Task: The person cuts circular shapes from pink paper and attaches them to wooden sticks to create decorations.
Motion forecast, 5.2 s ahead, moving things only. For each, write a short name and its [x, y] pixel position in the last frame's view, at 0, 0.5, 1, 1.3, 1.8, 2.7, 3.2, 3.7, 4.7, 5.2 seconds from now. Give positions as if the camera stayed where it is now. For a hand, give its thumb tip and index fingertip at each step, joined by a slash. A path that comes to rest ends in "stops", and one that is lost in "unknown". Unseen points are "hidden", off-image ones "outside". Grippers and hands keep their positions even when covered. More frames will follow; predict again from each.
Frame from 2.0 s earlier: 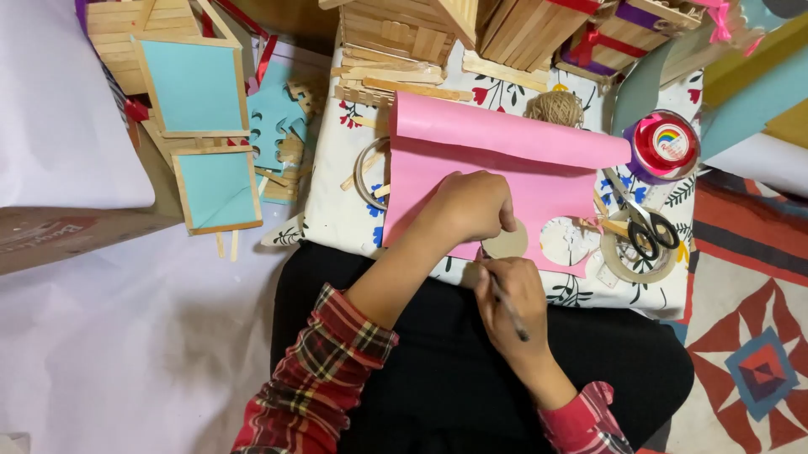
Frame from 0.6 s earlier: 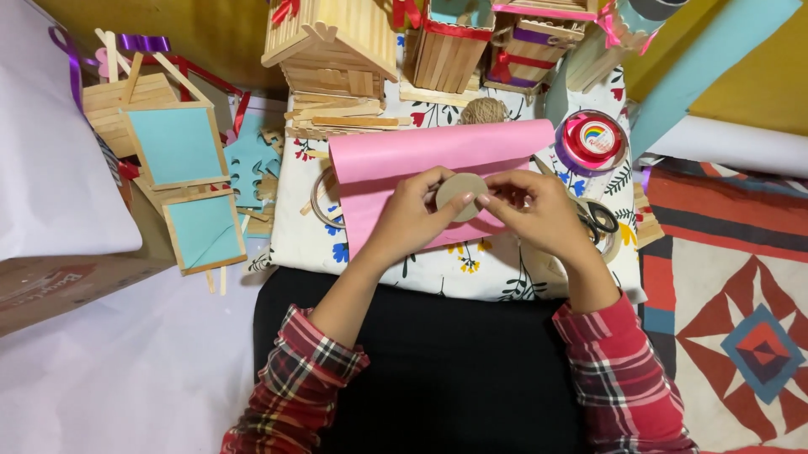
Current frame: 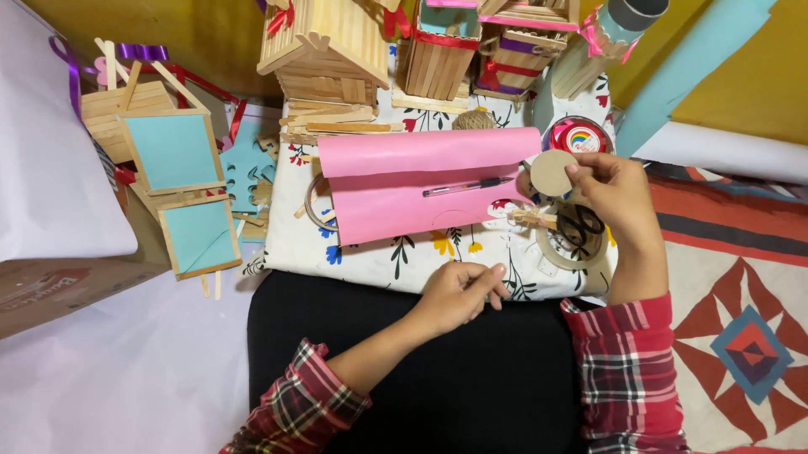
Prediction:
pink paper sheet: [423, 180] [427, 185] [419, 186] [415, 187] [418, 183] [422, 179] [419, 183] [399, 173] [392, 190] [393, 194]
pen: [465, 187] [465, 187] [465, 187] [457, 199] [568, 137] [620, 117] [601, 126] stops
round cardboard disc: [553, 173] [531, 172] stops
black-handled scissors: [566, 214] [563, 211] [553, 212] [576, 215] [576, 215] [576, 215] [567, 215] [552, 281] [457, 268] [453, 265]
left hand: [502, 268]/[502, 296] [452, 245]/[446, 229] [446, 261]/[433, 235] [447, 261]/[435, 235] [450, 254]/[437, 226] [449, 253]/[438, 228] [447, 246]/[431, 223] [451, 232]/[451, 224] [466, 257]/[461, 248] [469, 248]/[470, 259]
right hand: [572, 169]/[571, 158] [575, 232]/[586, 222] [566, 232]/[577, 226] [496, 202]/[488, 186] [571, 167]/[576, 158] [626, 109]/[623, 102] [575, 232]/[585, 219] [551, 319]/[533, 279] [474, 304]/[468, 302] [464, 309]/[467, 305]

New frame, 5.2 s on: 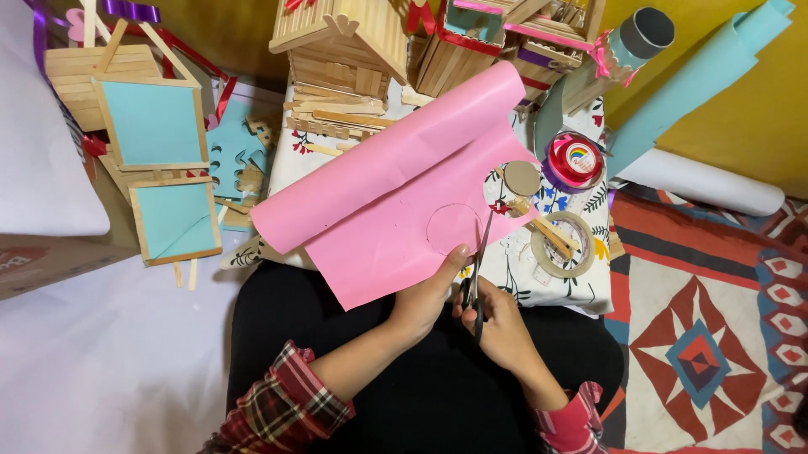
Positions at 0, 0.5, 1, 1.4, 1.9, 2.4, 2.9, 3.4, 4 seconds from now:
pink paper sheet: [398, 189] [397, 188] [407, 195] [415, 196] [420, 192] [424, 189] [433, 196] [436, 191] [442, 197]
left hand: [466, 252]/[463, 262] [466, 251]/[461, 259] [469, 255]/[462, 263] [479, 254]/[472, 291] [481, 254]/[473, 287] [487, 260]/[474, 266] [472, 259]/[474, 283] [483, 261]/[450, 239] [469, 259]/[445, 241]
right hand: [462, 315]/[457, 308] [454, 307]/[454, 305] [460, 304]/[455, 302] [471, 305]/[458, 300] [476, 301]/[462, 300] [475, 300]/[464, 302] [481, 300]/[467, 303] [475, 299]/[468, 306] [475, 298]/[471, 313]

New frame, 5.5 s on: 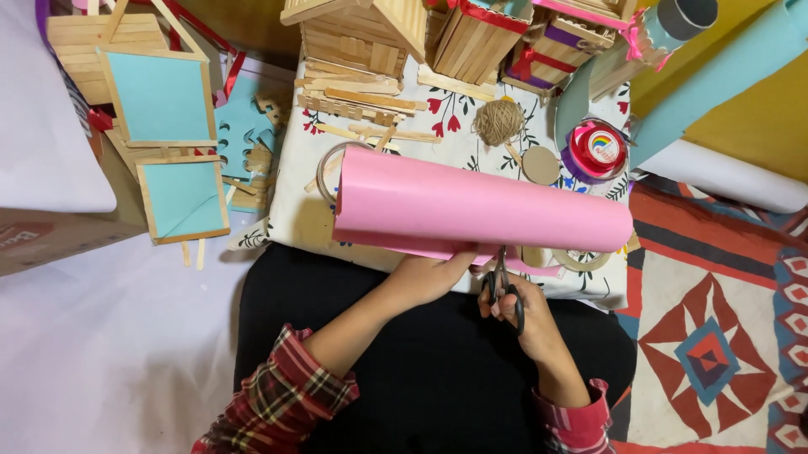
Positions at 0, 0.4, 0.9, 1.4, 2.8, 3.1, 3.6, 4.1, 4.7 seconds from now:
pink paper sheet: [477, 209] [468, 205] [467, 199] [470, 176] [488, 166] [487, 163] [477, 167] [474, 167] [483, 174]
left hand: [477, 252]/[480, 266] [475, 248]/[475, 269] [469, 245]/[470, 273] [454, 222]/[393, 174] [421, 215]/[418, 129] [420, 214]/[416, 126] [409, 211]/[413, 122] [404, 211]/[416, 125] [415, 218]/[414, 145]

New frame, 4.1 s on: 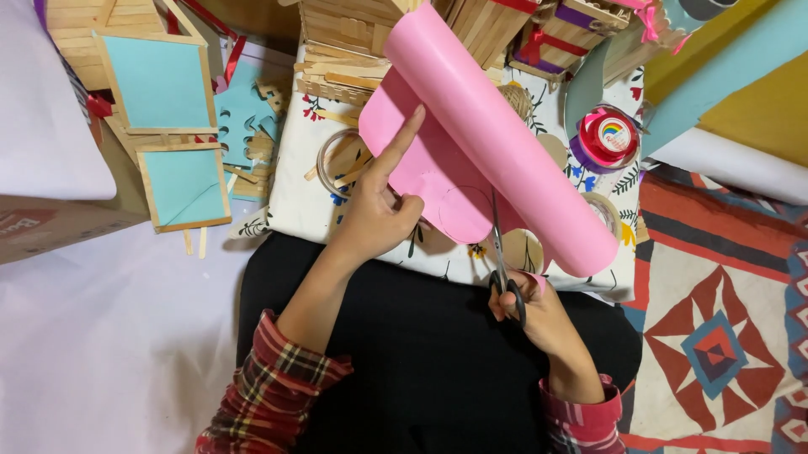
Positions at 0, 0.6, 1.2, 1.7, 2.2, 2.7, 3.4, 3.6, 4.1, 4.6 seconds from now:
pink paper sheet: [482, 154] [491, 162] [488, 162] [478, 172] [501, 171] [499, 172] [500, 173] [495, 174] [452, 144] [478, 139]
black-handled scissors: [500, 261] [504, 263] [498, 263] [498, 273] [497, 266] [494, 264] [492, 264] [491, 266] [505, 306] [529, 183]
left hand: [409, 199]/[422, 109] [420, 206]/[420, 130] [412, 200]/[412, 127] [431, 188]/[407, 112] [438, 212]/[473, 155] [436, 210]/[472, 161] [435, 214]/[471, 158] [429, 209]/[462, 148] [404, 176]/[417, 111] [447, 196]/[407, 98]
right hand: [500, 296]/[490, 309] [506, 294]/[490, 303] [498, 292]/[493, 311] [489, 288]/[493, 305] [503, 298]/[483, 301] [498, 298]/[486, 302] [495, 304]/[491, 309] [481, 301]/[488, 303] [509, 357]/[528, 342] [529, 239]/[486, 199]

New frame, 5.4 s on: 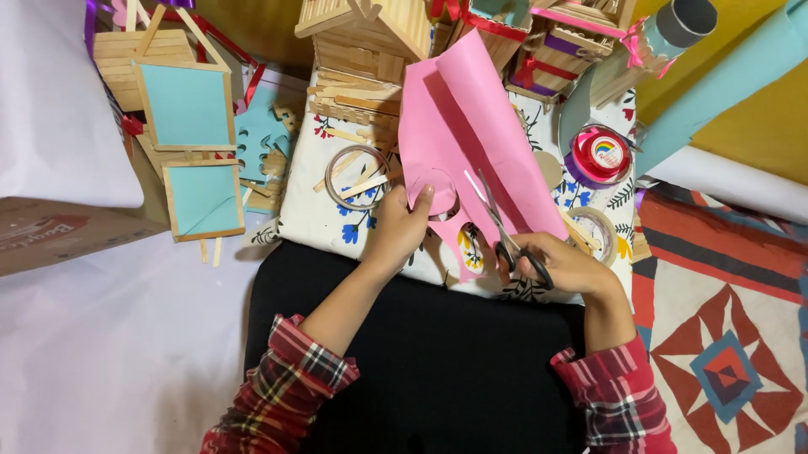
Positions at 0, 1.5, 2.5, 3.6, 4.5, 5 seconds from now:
pink paper sheet: [473, 151] [470, 137] [486, 156] [544, 134] [552, 138] [573, 181]
black-handled scissors: [504, 235] [494, 246] [491, 240] [486, 237] [487, 236] [481, 241]
left hand: [428, 190]/[428, 201] [435, 191]/[428, 219] [450, 208]/[447, 220] [437, 204]/[434, 234] [444, 202]/[432, 242] [441, 194]/[426, 235]
right hand: [512, 261]/[509, 273] [530, 252]/[504, 286] [494, 268]/[490, 276] [481, 279]/[480, 276] [479, 278]/[478, 269] [475, 283]/[479, 275]

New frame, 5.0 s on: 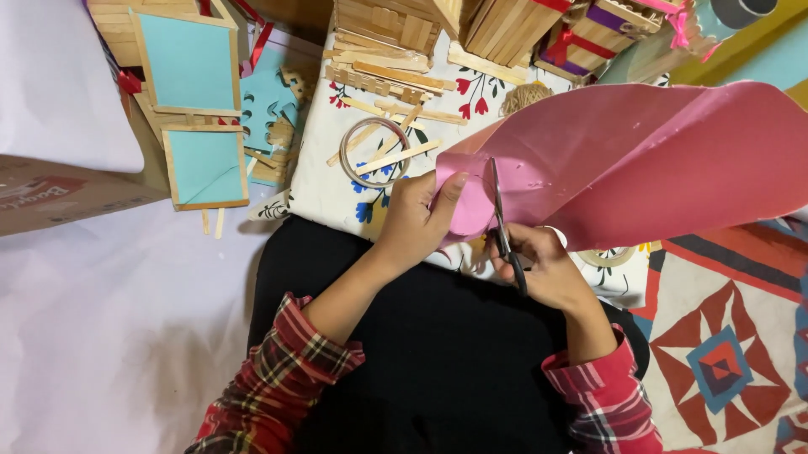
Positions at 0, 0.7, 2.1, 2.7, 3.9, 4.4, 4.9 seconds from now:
pink paper sheet: [619, 170] [613, 152] [616, 151] [576, 103] [606, 180] [610, 173] [610, 149]
black-handled scissors: [501, 227] [502, 224] [505, 238] [491, 212] [510, 235] [536, 235] [545, 222]
left hand: [465, 174]/[444, 218] [460, 176]/[442, 217] [464, 185]/[454, 212] [459, 167]/[417, 218] [437, 171]/[437, 192] [461, 195]/[468, 192] [469, 193]/[480, 197]
right hand: [492, 272]/[494, 262] [495, 271]/[499, 263] [489, 282]/[506, 273] [490, 261]/[499, 254] [499, 288]/[520, 283] [548, 286]/[545, 281] [547, 276]/[591, 263]

